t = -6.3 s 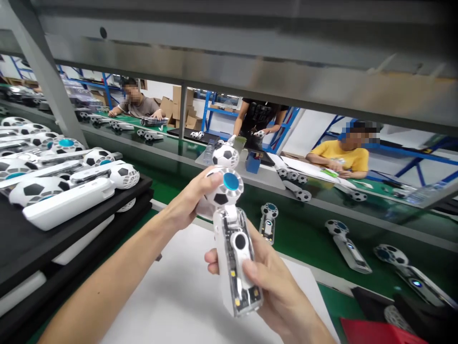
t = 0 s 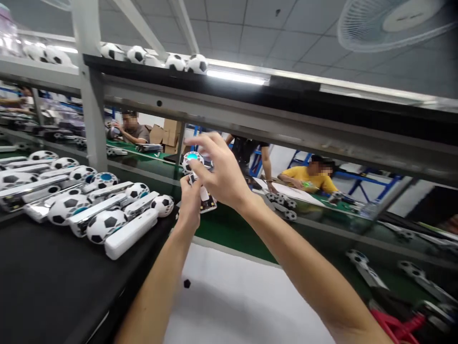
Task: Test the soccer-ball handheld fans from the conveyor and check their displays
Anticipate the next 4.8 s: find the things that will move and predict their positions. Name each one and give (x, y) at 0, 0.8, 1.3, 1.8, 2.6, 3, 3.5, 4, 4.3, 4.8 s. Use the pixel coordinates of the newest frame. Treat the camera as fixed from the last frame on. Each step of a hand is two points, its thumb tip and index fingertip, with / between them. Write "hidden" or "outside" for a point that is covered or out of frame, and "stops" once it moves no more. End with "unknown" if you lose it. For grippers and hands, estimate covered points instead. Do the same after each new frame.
soccer-ball handheld fan: (198, 183) (282, 214) (299, 214) (305, 212) (298, 212) (297, 214) (299, 214) (298, 214) (300, 214) (310, 221)
soccer-ball handheld fan: hidden (190, 209) hidden hidden (268, 209) (269, 210) (269, 210) (269, 210) (271, 211) (231, 203)
right hand: (189, 162)/(181, 149) (287, 223)/(275, 207) (306, 226)/(292, 206) (308, 224)/(297, 206) (293, 225)/(291, 201) (293, 225)/(289, 202) (295, 227)/(289, 202) (295, 225)/(289, 202) (296, 225)/(290, 206) unknown

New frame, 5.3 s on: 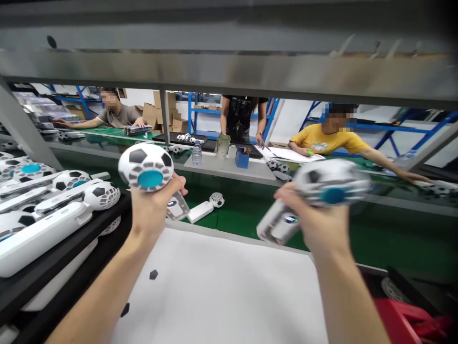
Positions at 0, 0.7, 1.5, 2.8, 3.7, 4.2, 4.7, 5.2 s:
soccer-ball handheld fan: (304, 203) (313, 222) stops
soccer-ball handheld fan: (157, 183) (195, 202) (203, 203) (214, 208) (207, 203) (237, 211) stops
soccer-ball handheld fan: (205, 207) (205, 207) (205, 207) (205, 207) (205, 207) (195, 197) (190, 196) (198, 198)
soccer-ball handheld fan: hidden hidden (235, 207) (235, 207) (235, 207) (276, 222) (273, 219) (269, 217)
left hand: (189, 179)/(180, 182) (208, 187)/(204, 190) (220, 194)/(212, 196) (235, 206)/(221, 201) (218, 202)/(211, 195) (209, 213)/(206, 202) (197, 197)/(192, 186) (196, 210)/(192, 206)
right hand: (279, 193)/(284, 191) (214, 212)/(214, 200) (215, 214)/(211, 217) (219, 215)/(224, 226) (240, 210)/(241, 209) (258, 220)/(264, 217) unknown

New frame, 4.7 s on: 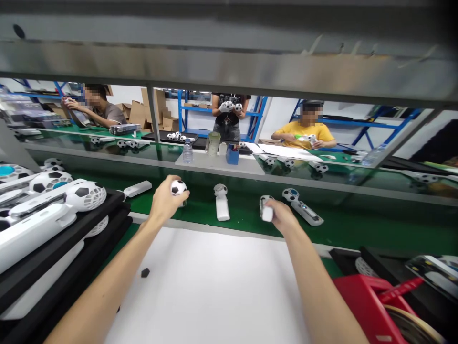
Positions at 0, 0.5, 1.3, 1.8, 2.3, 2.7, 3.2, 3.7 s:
soccer-ball handheld fan: (179, 191) (189, 193) (199, 193) (205, 173) (204, 174) (202, 180) stops
soccer-ball handheld fan: (259, 210) (256, 208) (256, 185) (241, 178) hidden hidden hidden hidden
left hand: (188, 193)/(182, 183) (188, 207)/(184, 203) (197, 195)/(198, 199) (197, 179)/(214, 182) (217, 207)/(208, 171) (220, 208)/(209, 172) (219, 207)/(212, 176) (218, 205)/(210, 176)

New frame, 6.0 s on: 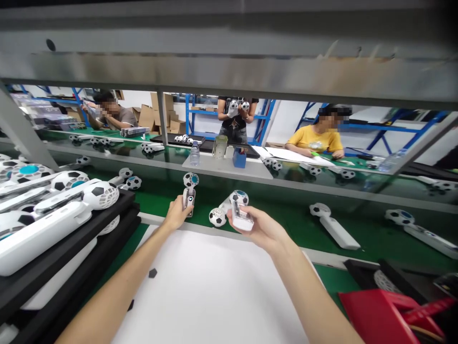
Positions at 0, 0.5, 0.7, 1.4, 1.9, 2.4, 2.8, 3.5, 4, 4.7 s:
soccer-ball handheld fan: (189, 193) (219, 205) stops
soccer-ball handheld fan: (240, 211) hidden hidden (166, 218) hidden (228, 203) (278, 214) stops
soccer-ball handheld fan: (220, 213) (220, 213) (220, 213) (220, 213) (220, 213) (220, 213) (267, 219) (250, 224) (232, 215) (240, 198)
soccer-ball handheld fan: (129, 185) (129, 185) (129, 185) (129, 185) (129, 185) (129, 185) (157, 197) (178, 199) (185, 200) (196, 184)
left hand: (192, 203)/(188, 200) (216, 187)/(208, 173) (216, 190)/(198, 173) (213, 187)/(192, 172) (214, 187)/(198, 175) (184, 195)/(184, 190) (164, 202)/(161, 193) (178, 204)/(172, 202) (188, 205)/(185, 204) (202, 186)/(205, 173)
right hand: (239, 207)/(238, 205) (210, 219)/(205, 216) (195, 235)/(195, 223) (195, 242)/(192, 221) (195, 239)/(194, 223) (236, 205)/(234, 199) (258, 227)/(259, 220) (248, 208)/(248, 205) (222, 219)/(229, 211) (244, 206)/(235, 192)

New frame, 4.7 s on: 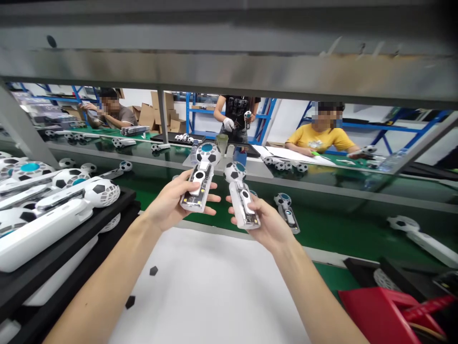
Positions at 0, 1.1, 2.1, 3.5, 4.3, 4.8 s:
soccer-ball handheld fan: (241, 195) hidden (191, 223) hidden hidden hidden
soccer-ball handheld fan: (200, 178) (178, 159) (161, 189) hidden (123, 168) (148, 157)
soccer-ball handheld fan: (149, 186) (149, 186) (149, 186) (149, 186) (149, 186) (234, 199)
left hand: (203, 184)/(206, 171) (209, 179)/(210, 176) (220, 194)/(205, 194) unknown
right hand: (245, 204)/(236, 190) (208, 260)/(198, 208) (192, 271)/(189, 226) outside unknown

